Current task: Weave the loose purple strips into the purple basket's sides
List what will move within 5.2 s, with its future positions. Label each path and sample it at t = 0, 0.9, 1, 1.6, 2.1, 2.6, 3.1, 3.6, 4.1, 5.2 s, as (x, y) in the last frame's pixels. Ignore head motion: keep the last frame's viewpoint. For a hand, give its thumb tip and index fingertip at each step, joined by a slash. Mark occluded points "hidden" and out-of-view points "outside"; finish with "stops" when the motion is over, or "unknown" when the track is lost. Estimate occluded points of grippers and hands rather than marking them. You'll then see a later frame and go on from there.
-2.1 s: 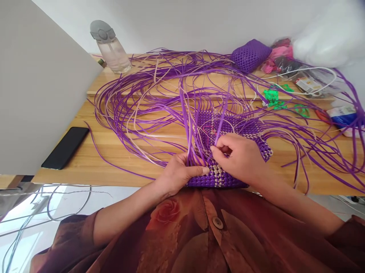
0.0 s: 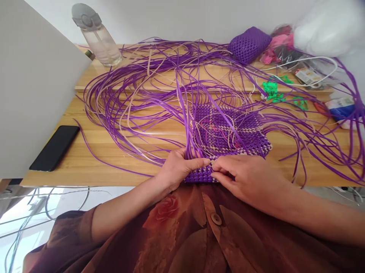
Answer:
purple weaving strip: (214, 161) (214, 126) (216, 129) (195, 128) (189, 139) (185, 134) (184, 142) (223, 130) (194, 131) (212, 154)
bunch of purple and beige strips: (187, 129) (183, 130) (186, 129) (186, 130) (185, 130) (183, 129) (183, 119) (186, 132) (187, 131) (189, 135)
left hand: (211, 162)/(207, 157) (206, 159)/(196, 158) (207, 160)/(198, 157) (207, 164)/(201, 160) (208, 165)/(204, 156) (208, 163)/(204, 155) (209, 163)/(204, 152) (209, 168)/(201, 150) (210, 168)/(196, 155) (209, 169)/(205, 163)
right hand: (215, 172)/(218, 173) (204, 143)/(210, 146) (203, 149)/(208, 152) (191, 136)/(199, 136) (194, 154)/(199, 159) (185, 144)/(194, 145) (178, 153)/(188, 153) (208, 145)/(221, 151) (194, 135)/(207, 141) (221, 157)/(217, 155)

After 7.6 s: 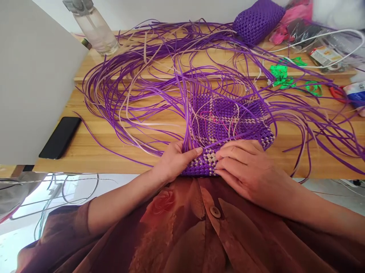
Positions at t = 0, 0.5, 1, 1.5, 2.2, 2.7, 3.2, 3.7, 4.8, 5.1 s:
purple weaving strip: (214, 146) (206, 156) (198, 147) (190, 136) (199, 148) (188, 144) hidden hidden (165, 154) (166, 153)
bunch of purple and beige strips: (187, 123) (185, 124) (185, 124) (185, 124) (183, 124) (183, 124) (184, 128) (182, 119) (183, 114) (184, 115)
left hand: (206, 150)/(205, 149) (205, 155)/(200, 155) (202, 154)/(199, 156) (207, 158)/(203, 156) (208, 159)/(203, 158) (205, 160)/(202, 156) (205, 157)/(196, 160) (204, 159)/(198, 160) (197, 155)/(196, 153) (198, 157)/(195, 152)
right hand: (222, 171)/(220, 171) (221, 160)/(214, 164) (206, 144)/(221, 145) (197, 138)/(201, 138) (204, 149)/(204, 151) (194, 148)/(193, 151) unknown

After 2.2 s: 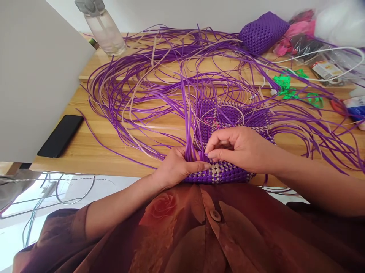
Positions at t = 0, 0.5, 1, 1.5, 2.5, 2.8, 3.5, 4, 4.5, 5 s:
unfinished purple and beige woven basket: (229, 143) (230, 143) (228, 148) (230, 146) (229, 145) (230, 145) (235, 144) (235, 143) (236, 144) (236, 146)
purple weaving strip: (204, 155) (193, 150) hidden hidden (169, 159) (171, 158) (207, 176) (213, 184) (212, 177) (213, 174)
bunch of purple and beige strips: (188, 129) (188, 129) (189, 133) (188, 125) (189, 119) (190, 120) (186, 136) (184, 136) (188, 136) (190, 135)
left hand: (213, 166)/(207, 165) (209, 167)/(206, 163) (210, 163)/(200, 166) (209, 166)/(202, 166) (201, 161)/(200, 159) (202, 163)/(199, 157) (203, 174)/(196, 170) (202, 172)/(195, 171) (212, 168)/(204, 169) (211, 175)/(205, 172)
right hand: (210, 156)/(210, 158) (199, 154)/(198, 158) unknown

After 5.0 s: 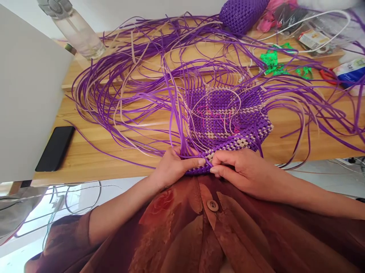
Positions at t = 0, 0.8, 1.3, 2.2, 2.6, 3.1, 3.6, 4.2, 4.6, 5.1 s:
unfinished purple and beige woven basket: (227, 130) (224, 131) (220, 133) (217, 130) (217, 126) (217, 126) (212, 129) (212, 128) (215, 128) (214, 132)
purple weaving strip: (208, 162) (196, 153) (184, 100) (185, 91) (178, 143) (178, 138) (176, 135) (203, 163) (193, 170) (194, 110)
bunch of purple and beige strips: (180, 127) (177, 126) (177, 124) (173, 124) (166, 123) (164, 124) (167, 124) (168, 125) (169, 124) (164, 125)
left hand: (206, 162)/(201, 161) (203, 156)/(200, 155) (197, 142)/(197, 151) (197, 159)/(197, 151) (193, 151)/(191, 143) (192, 152)/(189, 144) (192, 155)/(190, 149) (190, 155)/(192, 150) (194, 152)/(191, 150) (189, 149)/(187, 146)
right hand: (213, 168)/(221, 176) (191, 148)/(197, 150) (181, 75)/(191, 80) (188, 82)/(200, 89) (185, 146)/(188, 153) (185, 138)/(183, 140) (189, 133)/(185, 137) (195, 154)/(182, 137) (190, 161)/(179, 138) (187, 132)/(194, 137)

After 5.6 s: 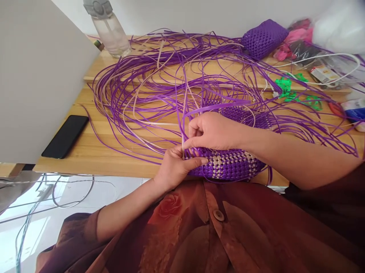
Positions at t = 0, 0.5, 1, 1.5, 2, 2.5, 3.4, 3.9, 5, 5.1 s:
purple weaving strip: (200, 112) (230, 132) (209, 155) (218, 160) (215, 159) (218, 150) (202, 153) (201, 148) (202, 153) (202, 153)
bunch of purple and beige strips: (183, 130) (186, 129) (192, 129) (192, 128) (193, 131) (189, 127) (189, 128) (189, 130) stops
left hand: (209, 160)/(203, 154) (206, 158)/(198, 150) (210, 160)/(205, 155) (209, 154)/(205, 157) (209, 161)/(205, 162) (207, 152)/(204, 153) (203, 153)/(202, 157) (208, 158)/(203, 159) stops
right hand: (184, 144)/(195, 142) (211, 149)/(218, 151) (214, 157)/(210, 154) (214, 163)/(213, 163) (215, 164)/(214, 161) (226, 174)/(226, 174) (206, 145)/(208, 151) (217, 150)/(222, 152) (212, 153)/(209, 154) (211, 153)/(206, 153)

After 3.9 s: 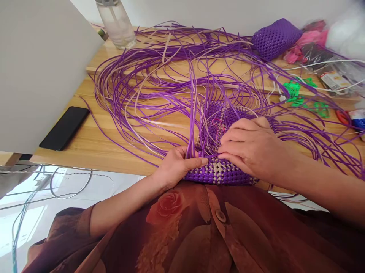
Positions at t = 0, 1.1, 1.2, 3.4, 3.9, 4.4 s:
purple weaving strip: (202, 150) (204, 155) (204, 155) (181, 160) (172, 159) (164, 158)
bunch of purple and beige strips: (192, 130) (191, 131) (190, 132) (190, 114) (191, 130) (192, 117)
left hand: (210, 161)/(204, 161) (210, 162)/(204, 161) (211, 162)/(205, 161) (212, 164)/(208, 145) (211, 166)/(199, 167) (208, 166)/(205, 156)
right hand: (220, 153)/(224, 155) (214, 156)/(210, 156) (213, 156)/(208, 156) (185, 153)/(177, 158) unknown

